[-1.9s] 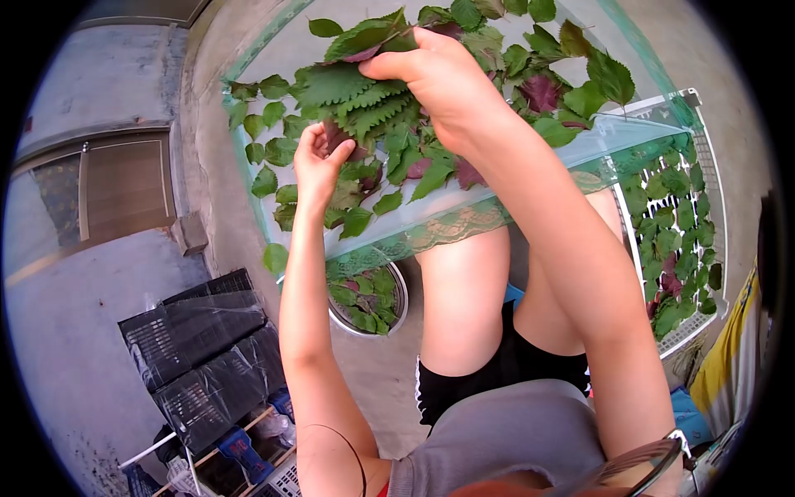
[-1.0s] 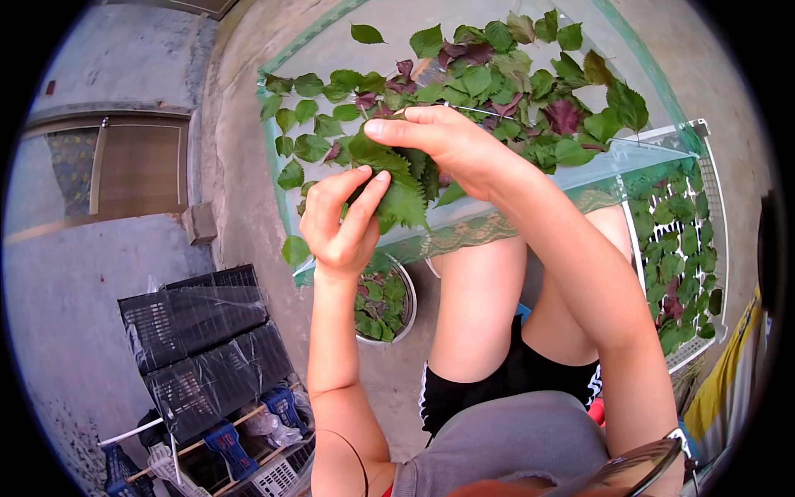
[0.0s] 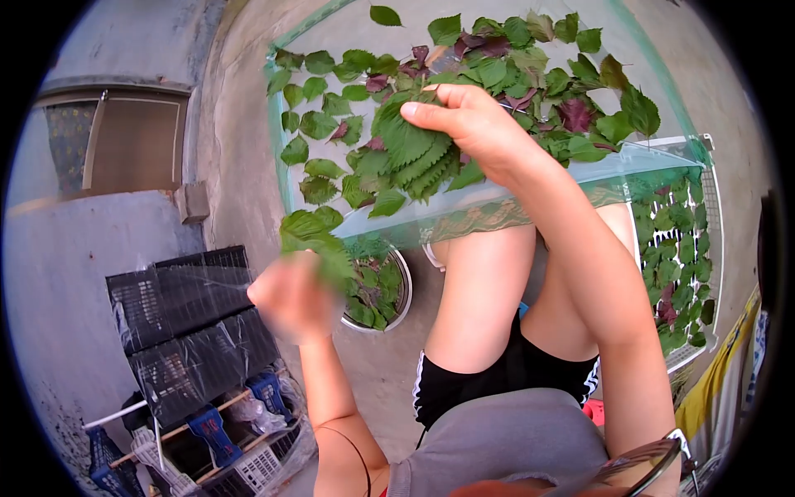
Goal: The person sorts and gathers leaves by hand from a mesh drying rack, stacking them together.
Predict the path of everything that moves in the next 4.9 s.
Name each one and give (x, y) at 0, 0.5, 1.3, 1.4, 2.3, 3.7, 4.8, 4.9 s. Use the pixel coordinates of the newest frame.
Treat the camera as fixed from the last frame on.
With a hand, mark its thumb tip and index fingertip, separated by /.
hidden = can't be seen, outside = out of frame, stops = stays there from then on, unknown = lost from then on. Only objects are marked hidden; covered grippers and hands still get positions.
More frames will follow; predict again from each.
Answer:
stack of green leaves: (415, 143) (435, 142) (425, 134) (425, 133) (464, 70) (432, 116) (446, 76) (445, 78)
small green leaf: (325, 255) (327, 310) (339, 304) (343, 304) hidden hidden hidden hidden
broad green leaf: hidden hidden hidden hidden hidden (401, 116) (416, 63) (417, 64)
left hand: (302, 258)/(309, 252) (326, 313)/(322, 308) (343, 314)/(337, 308) (332, 310)/(326, 303) (440, 149)/(427, 142) (379, 143)/(378, 129) (418, 149)/(415, 148) (406, 140)/(406, 142)
right hand: (406, 110)/(396, 114) (430, 108)/(425, 107) (414, 104)/(415, 100) (415, 98)/(413, 95) (472, 27)/(459, 32) (425, 93)/(427, 90) (451, 48)/(452, 55) (451, 49)/(451, 55)

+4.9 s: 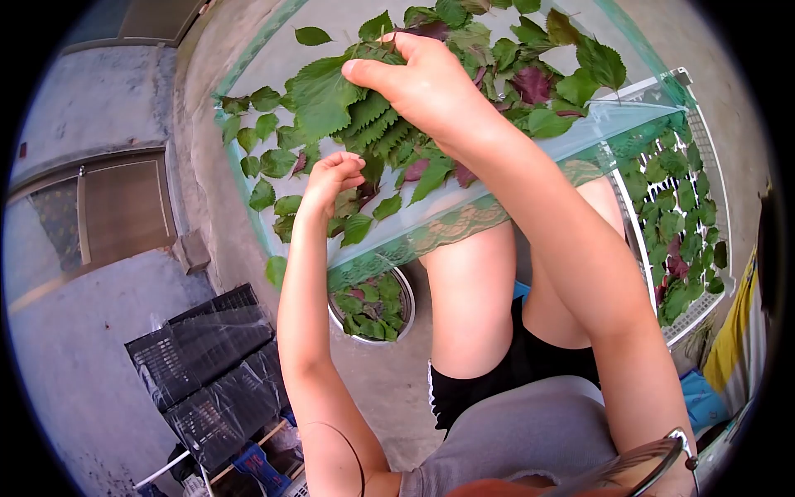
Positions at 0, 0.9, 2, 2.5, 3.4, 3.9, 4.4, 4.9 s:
stack of green leaves: (356, 102) (348, 160) (368, 195) (346, 153) (347, 79) (344, 80) (346, 86) (349, 76)
dark green leaf: hidden (329, 190) (354, 221) (340, 178) (329, 100) (327, 102) (328, 107) (328, 96)
serrated green leaf: hidden hidden hidden hidden hidden hidden (377, 150) (357, 155)
left hand: (359, 162)/(360, 163) (303, 164)/(315, 149) (333, 173)/(332, 166) (305, 122)/(315, 118) (391, 139)/(378, 128) (390, 130)/(383, 123) (364, 144)/(364, 141) (322, 153)/(324, 149)
right hand: (350, 70)/(359, 73) (348, 165)/(335, 139) (384, 195)/(364, 197) (356, 150)/(331, 135) (354, 85)/(347, 60) (351, 87)/(347, 62) (355, 88)/(353, 57) (370, 72)/(369, 47)

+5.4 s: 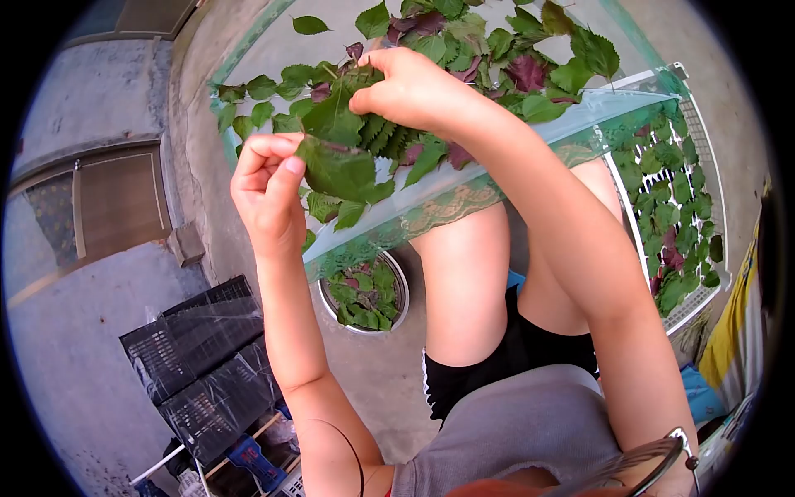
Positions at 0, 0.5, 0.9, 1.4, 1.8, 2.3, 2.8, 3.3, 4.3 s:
stack of green leaves: (356, 112) (353, 130) (366, 70) (362, 59) (360, 61) (353, 77) (348, 97) (370, 52) (370, 51)
serrated green leaf: (338, 170) (326, 138) (338, 59) (340, 49) (340, 51) (333, 69) hidden hidden hidden
small green leaf: hidden hidden hidden hidden hidden (268, 120) (310, 94) (345, 30) (345, 33)
left hand: (292, 160)/(290, 147) (307, 114)/(300, 105) (307, 107)/(304, 104) (344, 135)/(333, 121) (339, 127)/(336, 125) (257, 133)/(251, 125) (309, 106)/(300, 109) (394, 131)/(394, 124) (394, 153)/(402, 143)
right hand: (359, 101)/(357, 81) (322, 112)/(327, 96) (359, 37)/(364, 28) (366, 22)/(375, 18) (363, 28)/(372, 19) (347, 61)/(356, 45) (327, 72)/(332, 62) (373, 19)/(372, 9) (380, 21)/(380, 8)

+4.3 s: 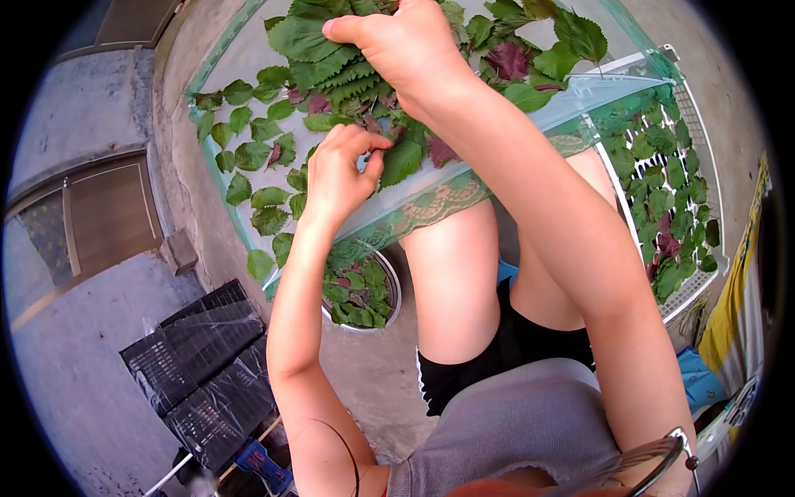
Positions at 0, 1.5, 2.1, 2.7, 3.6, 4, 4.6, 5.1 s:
stack of green leaves: (329, 52) (324, 115) (325, 151) (327, 88) (324, 109) (336, 123) (333, 58) (333, 60)
large green leaf: (400, 157) (289, 181) (283, 151) (291, 72) (299, 107) hidden hidden hidden
serrated green leaf: hidden hidden hidden hidden (254, 147) (295, 121) (314, 46) (312, 50)
left hand: (371, 154)/(378, 142) (262, 228)/(257, 219) (269, 185)/(266, 182) (371, 160)/(370, 150) (258, 157)/(246, 154) (306, 133)/(302, 116) (396, 138)/(386, 128) (399, 144)/(391, 132)
right hand: (337, 19)/(339, 4) (308, 107)/(306, 82) (284, 129)/(287, 122) (311, 47)/(312, 41) (310, 100)/(318, 71) (290, 104)/(304, 85) (345, 18)/(358, 6) (341, 21)/(351, 9)

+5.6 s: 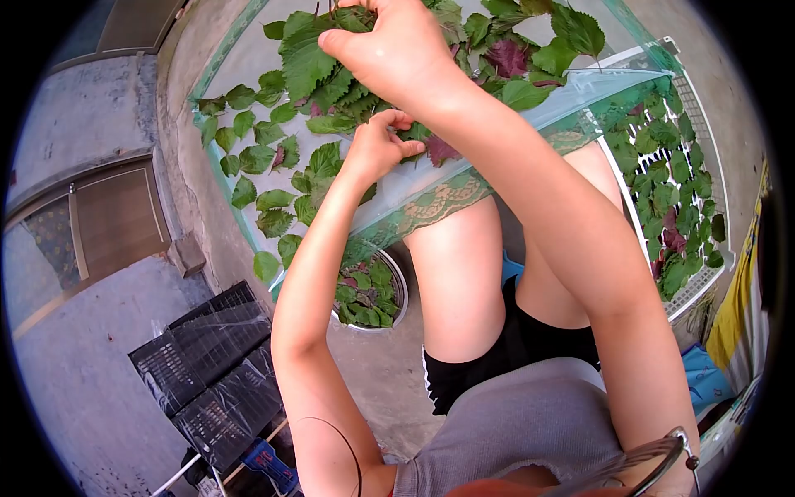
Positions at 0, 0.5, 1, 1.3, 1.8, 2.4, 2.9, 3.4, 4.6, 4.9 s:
stack of green leaves: (325, 66) (325, 68) (329, 73) (325, 118) (314, 129) (318, 134) (295, 130) (306, 125) hidden hidden
broad dark green leaf: (416, 137) (416, 136) (348, 182) (260, 138) (272, 125) (279, 132) hidden hidden hidden hidden
left hand: (419, 149)/(409, 126) (417, 145)/(413, 119) (335, 176)/(331, 164) (248, 161)/(244, 150) (268, 141)/(260, 139) (271, 151)/(262, 147) (347, 233)/(311, 222) (445, 249)/(431, 233) unknown
right hand: (332, 27)/(347, 13) (332, 29)/(347, 13) (331, 38)/(343, 23) (305, 91)/(306, 68) (283, 110)/(297, 73) (295, 117)/(303, 88) (283, 98)/(303, 79) (323, 93)/(338, 74) (414, 46)/(413, 34) (440, 41)/(431, 31)

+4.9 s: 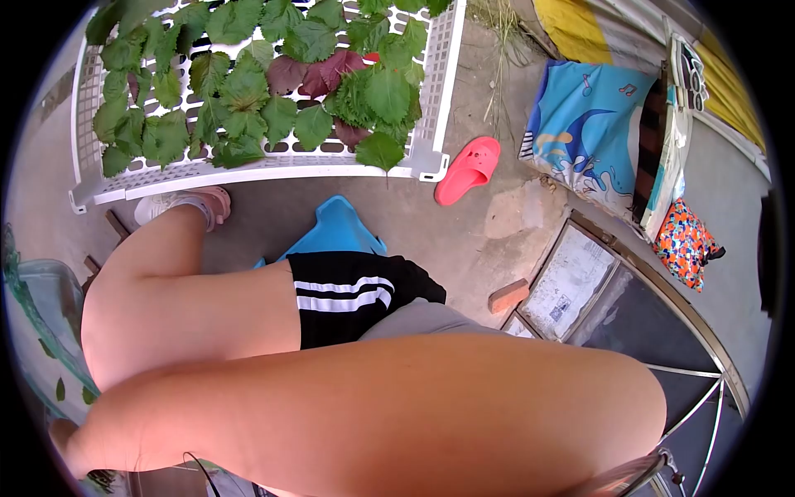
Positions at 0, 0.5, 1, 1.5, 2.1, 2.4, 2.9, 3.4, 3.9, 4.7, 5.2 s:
right hand: (82, 449)/(75, 441) (84, 438)/(80, 430) (81, 447)/(76, 438) (68, 431)/(61, 422) (64, 419)/(62, 414) (78, 431)/(77, 430) (109, 457)/(96, 452) (107, 465)/(93, 450) stops

